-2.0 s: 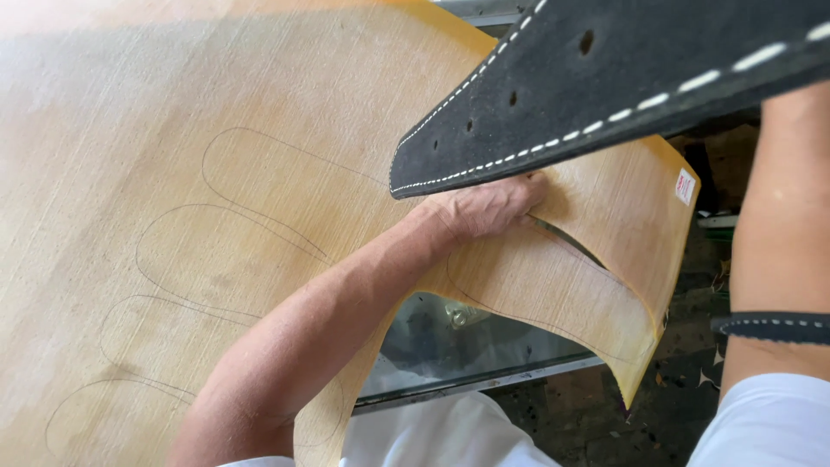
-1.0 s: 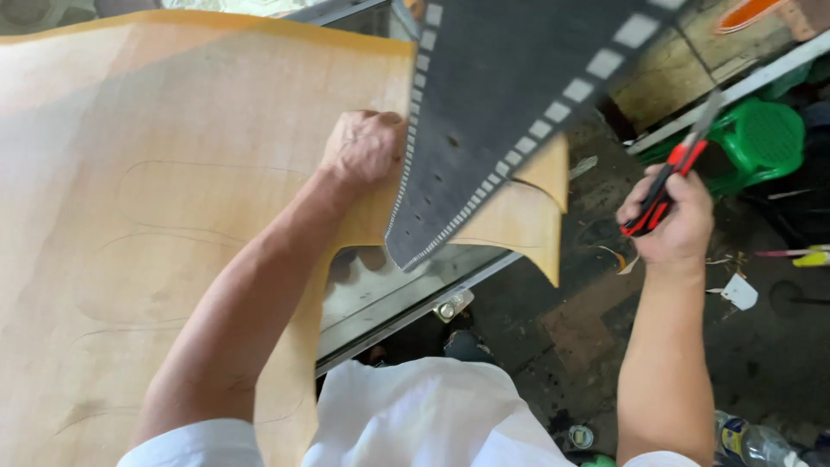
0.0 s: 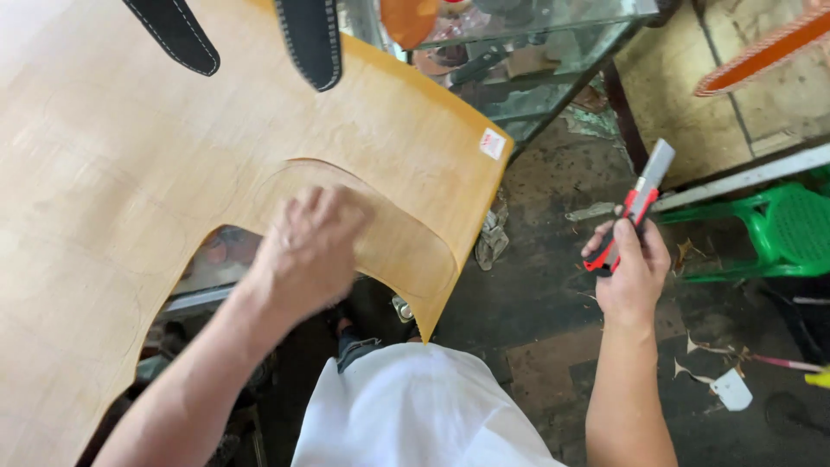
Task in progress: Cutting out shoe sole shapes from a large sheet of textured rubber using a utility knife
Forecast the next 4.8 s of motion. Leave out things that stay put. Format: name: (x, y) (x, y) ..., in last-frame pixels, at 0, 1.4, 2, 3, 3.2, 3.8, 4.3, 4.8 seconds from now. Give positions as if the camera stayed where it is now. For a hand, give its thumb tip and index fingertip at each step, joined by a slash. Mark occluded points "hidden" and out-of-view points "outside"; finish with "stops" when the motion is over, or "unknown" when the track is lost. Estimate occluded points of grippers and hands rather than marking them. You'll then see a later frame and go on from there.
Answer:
large tan and orange rubber sheet: (195, 156) (63, 225) (108, 216) (85, 221) (84, 216) (87, 212) (78, 209) (76, 216)
red and black utility knife: (632, 214) (312, 86) (315, 161) (346, 186) (341, 185) (315, 190) (289, 186) (282, 181)
left hand: (345, 250)/(357, 229) (278, 184)/(236, 97) (301, 224)/(270, 227) (270, 215)/(239, 237) (265, 215)/(232, 240) (234, 221)/(219, 250) (188, 228)/(196, 249) (179, 234)/(192, 252)
right hand: (617, 223)/(617, 212) (311, 113)/(271, 121) (314, 175)/(312, 176) (357, 208)/(351, 179) (353, 208)/(345, 180) (330, 217)/(319, 184) (303, 209)/(293, 180) (290, 212)/(290, 176)

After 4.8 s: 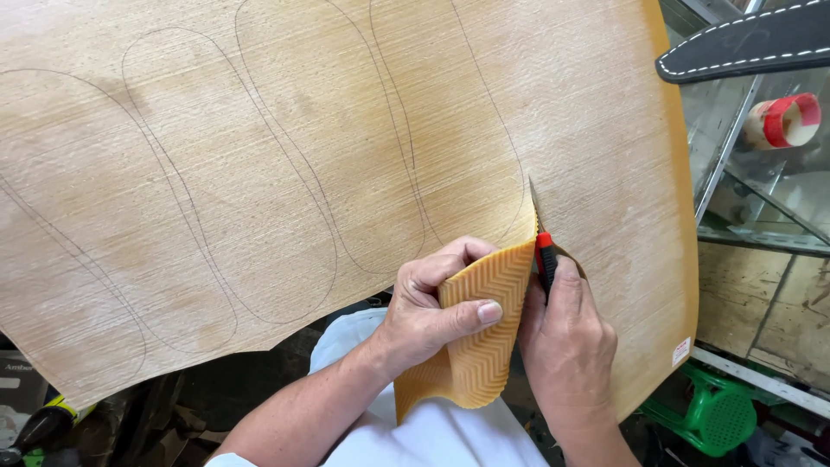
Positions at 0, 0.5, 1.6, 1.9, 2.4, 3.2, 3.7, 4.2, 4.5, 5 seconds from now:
large tan and orange rubber sheet: (357, 169) (362, 200) (340, 120) (332, 109) (331, 109) (328, 109) (350, 101) (362, 53) (334, 49) (295, 61)
red and black utility knife: (545, 246) (573, 257) (558, 276) (541, 261) (540, 252) (543, 249) (570, 366) (717, 431) (771, 384) outside
left hand: (497, 310)/(469, 312) (527, 284)/(584, 268) (509, 241)/(479, 216) (512, 248)/(479, 222) (513, 248)/(480, 225) (503, 244)/(471, 198) (497, 239)/(466, 199) (493, 249)/(470, 231) (519, 244)/(496, 224) (511, 242)/(484, 216)
right hand: (530, 282)/(562, 254) (556, 286)/(566, 265) (545, 305)/(572, 278) (530, 290)/(557, 265) (525, 279)/(556, 253) (526, 274)/(567, 238) (561, 377)/(571, 332) (689, 421)/(738, 411) (749, 382)/(775, 354) (747, 44)/outside

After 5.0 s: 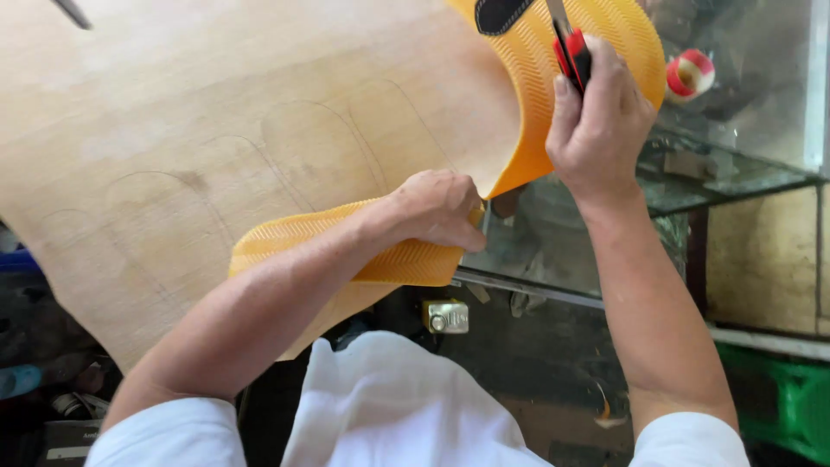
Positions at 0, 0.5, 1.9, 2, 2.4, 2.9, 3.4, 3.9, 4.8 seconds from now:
large tan and orange rubber sheet: (298, 136) (237, 139) (282, 142) (282, 145) (291, 138) (305, 136) (319, 129) (316, 121) (326, 112)
red and black utility knife: (571, 52) outside (622, 139) (588, 213) (530, 241) (528, 245) (519, 254) (517, 249) (508, 234)
left hand: (474, 243)/(454, 229) (463, 207)/(456, 201) (483, 159)/(471, 171) (480, 157)/(471, 169) (494, 162)/(483, 175) (509, 163)/(495, 180) (509, 160)/(486, 181) (508, 152)/(476, 172) (507, 148)/(476, 171)
right hand: (563, 79)/(586, 41) outside (595, 161)/(611, 158) (575, 225)/(585, 209) (526, 255)/(535, 231) (525, 261)/(535, 237) (512, 274)/(529, 252) (509, 268)/(524, 251) (506, 254)/(518, 240)

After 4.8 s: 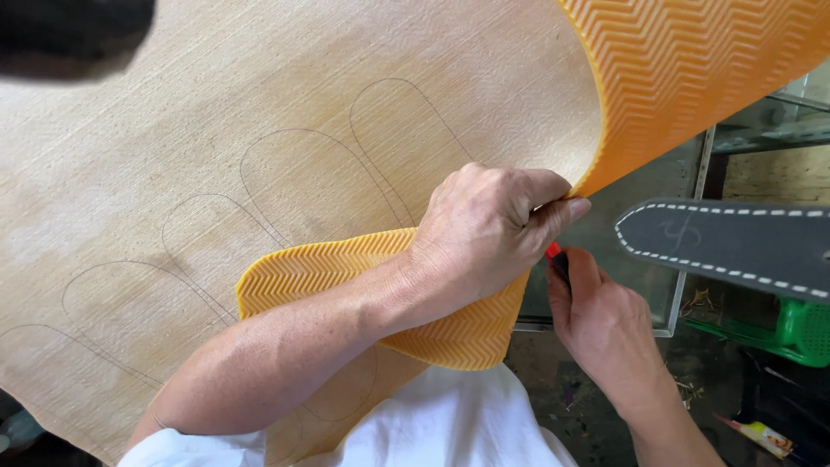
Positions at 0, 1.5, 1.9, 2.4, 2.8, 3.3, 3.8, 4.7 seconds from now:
large tan and orange rubber sheet: (318, 162) (304, 177) (304, 176) (307, 178) (305, 179) (298, 185) (298, 179) (267, 188)
red and black utility knife: (555, 256) (551, 230) (543, 224) (532, 208) (525, 199) (513, 182) (501, 167) (478, 125)
left hand: (582, 202)/(535, 228) (504, 270)/(459, 260) (503, 271)/(445, 257) (489, 272)/(428, 240) (485, 280)/(423, 247) (481, 290)/(426, 283) (477, 297)/(406, 279) (473, 326)/(397, 300)
right hand: (553, 280)/(567, 264) (551, 263)/(565, 250) (543, 253)/(553, 204) (538, 229)/(558, 191) (531, 217)/(542, 176) (512, 203)/(515, 160) (503, 167)/(498, 142) (484, 146)/(466, 107)

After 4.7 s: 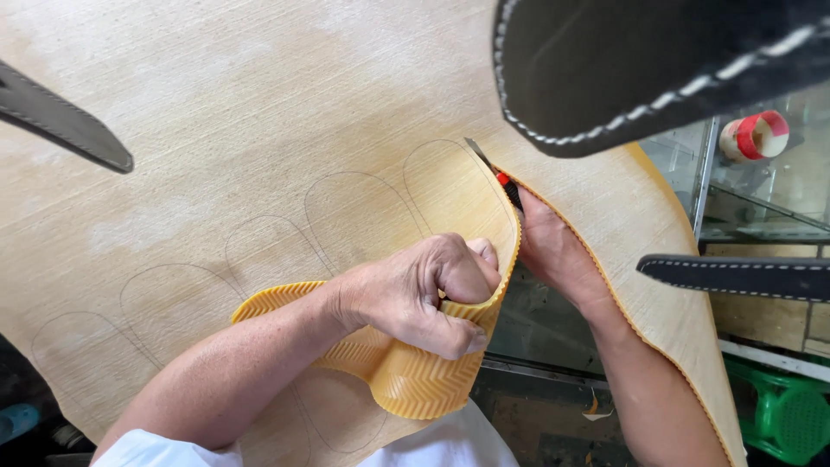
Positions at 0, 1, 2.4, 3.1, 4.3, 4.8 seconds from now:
large tan and orange rubber sheet: (337, 201) (378, 203) (307, 212) (316, 253) (444, 290) (423, 266)
red and black utility knife: (502, 179) (561, 363) hidden (703, 87) outside outside
left hand: (489, 337)/(428, 308) (489, 312)/(445, 292) (508, 328)/(494, 296) (510, 319)/(505, 324) (577, 265)/(647, 224) (548, 256)/(590, 202)
right hand: (505, 195)/(493, 164) (561, 387)/(560, 355) (778, 8)/outside (656, 84)/(659, 96) outside (813, 198)/(803, 190)

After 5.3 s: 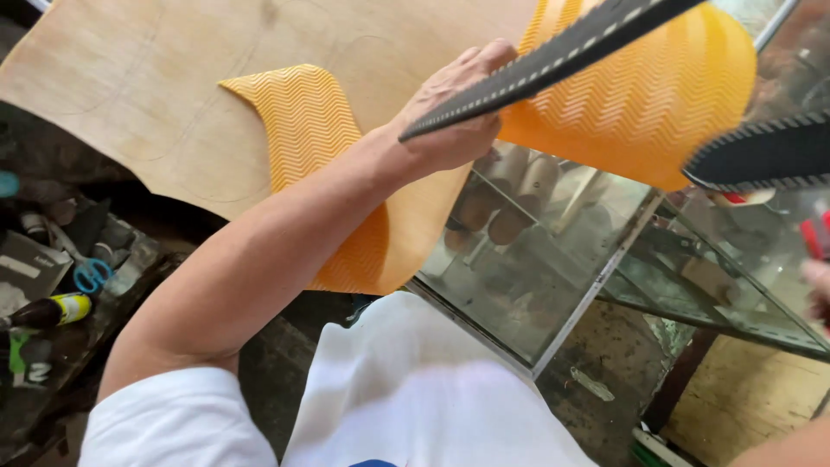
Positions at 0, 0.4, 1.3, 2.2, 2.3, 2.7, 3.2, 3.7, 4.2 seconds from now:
large tan and orange rubber sheet: (337, 97) (347, 83) (322, 82) (329, 48) (329, 51) (330, 51) (332, 60) stops
red and black utility knife: (818, 236) (642, 178) (677, 50) (505, 178) (505, 173) (507, 175) (509, 169) (515, 156) (521, 147)
left hand: (486, 92)/(507, 87) (528, 136)/(523, 113) (450, 125)/(443, 160) (465, 144)/(454, 150) (468, 147)/(458, 150) (459, 143)/(443, 152) (464, 144)/(440, 154) stops
right hand: (803, 265)/(801, 281) (628, 171)/(632, 170) (667, 47)/(666, 35) (493, 194)/(517, 180) (494, 191)/(519, 175) (494, 193)/(522, 176) (498, 188)/(524, 167) (505, 172)/(526, 155) (515, 167)/(529, 148)

